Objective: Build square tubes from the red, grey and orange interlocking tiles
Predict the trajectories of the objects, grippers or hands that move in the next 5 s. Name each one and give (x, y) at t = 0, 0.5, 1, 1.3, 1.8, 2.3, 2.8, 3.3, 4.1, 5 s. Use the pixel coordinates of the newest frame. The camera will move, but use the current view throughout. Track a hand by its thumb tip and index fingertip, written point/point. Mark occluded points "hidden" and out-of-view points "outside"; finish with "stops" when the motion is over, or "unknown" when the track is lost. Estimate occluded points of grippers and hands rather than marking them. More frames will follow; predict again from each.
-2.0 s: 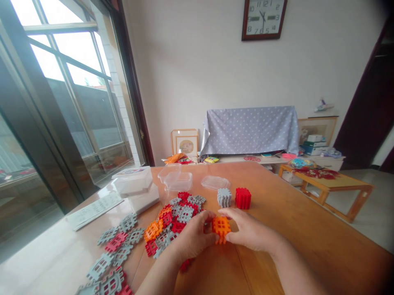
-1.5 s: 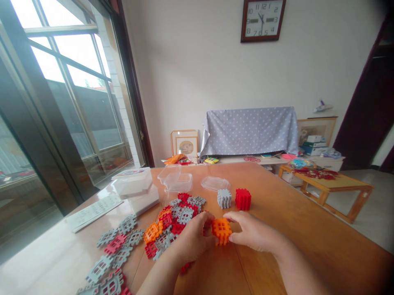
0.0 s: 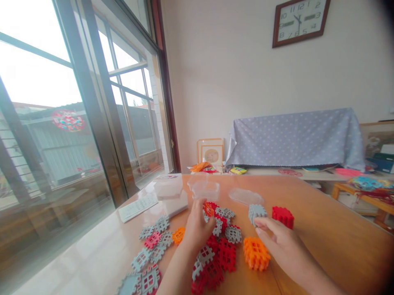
orange interlocking tile: (214, 219) (241, 221) (248, 225) (248, 222) (250, 239) (256, 241) (256, 245) (256, 245) (256, 245) hidden
orange interlocking tile: (179, 235) (179, 235) (179, 235) (179, 235) (179, 235) (179, 235) (179, 235) (179, 235) (184, 230) (216, 215)
left hand: (210, 218)/(208, 202) (243, 234)/(237, 213) (240, 222)/(240, 218) (243, 226)/(239, 222) (243, 230)/(240, 223) (234, 224)/(231, 219) (210, 208)/(208, 205) (163, 204)/(163, 204) (161, 205)/(161, 204) (212, 217)/(210, 216)
right hand: (259, 231)/(254, 223) (255, 225)/(248, 222) (260, 226)/(254, 219) (260, 224)/(255, 214) (259, 252)/(244, 221) (268, 251)/(257, 221) (263, 242)/(257, 222) (228, 247)/(222, 239) (188, 232)/(187, 231) (221, 219)/(218, 216)

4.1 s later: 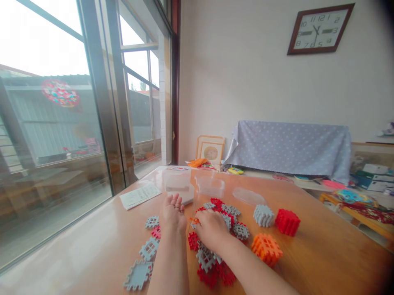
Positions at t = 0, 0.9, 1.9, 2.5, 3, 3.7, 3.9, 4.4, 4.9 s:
orange interlocking tile: (195, 222) (234, 211) (270, 239) (274, 240) hidden hidden hidden hidden hidden
orange window tile: hidden (218, 241) (218, 241) (216, 239) (230, 219) (238, 218) (241, 220) (263, 224) (269, 241)
left hand: (174, 196)/(173, 195) (231, 212)/(228, 211) (239, 211)/(233, 212) (205, 197)/(202, 197) (221, 199)/(219, 202) (239, 213)/(236, 213) (243, 216)/(240, 214) (244, 218)/(241, 215) (240, 226)/(244, 224)
right hand: (200, 224)/(198, 224) (241, 214)/(234, 212) (284, 255)/(270, 224) (221, 248)/(223, 237) (233, 228)/(233, 212) (255, 230)/(250, 204) (256, 233)/(246, 208) (279, 237)/(270, 211) (288, 239)/(278, 216)

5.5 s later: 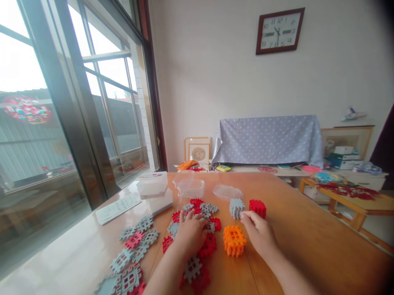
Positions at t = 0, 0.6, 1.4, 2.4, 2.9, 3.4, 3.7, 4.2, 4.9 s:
stack of orange tiles: (234, 241) (234, 241) (234, 241) (234, 241) (238, 241) (239, 242) (239, 242) (244, 243) (244, 243)
left hand: (205, 232)/(210, 230) (211, 234)/(213, 233) (214, 210)/(210, 208) (219, 218)/(223, 218) (225, 215)/(228, 215) (218, 213)/(233, 221) (220, 212)/(235, 224) (216, 219)/(217, 226) (256, 280)/(253, 282)
right hand: (244, 217)/(241, 219) (245, 217)/(242, 219) (247, 214)/(243, 217) (251, 216)/(237, 215) (247, 219)/(230, 217) (244, 215)/(231, 216) (242, 213)/(231, 215) (252, 209)/(238, 215) (270, 206)/(254, 212)

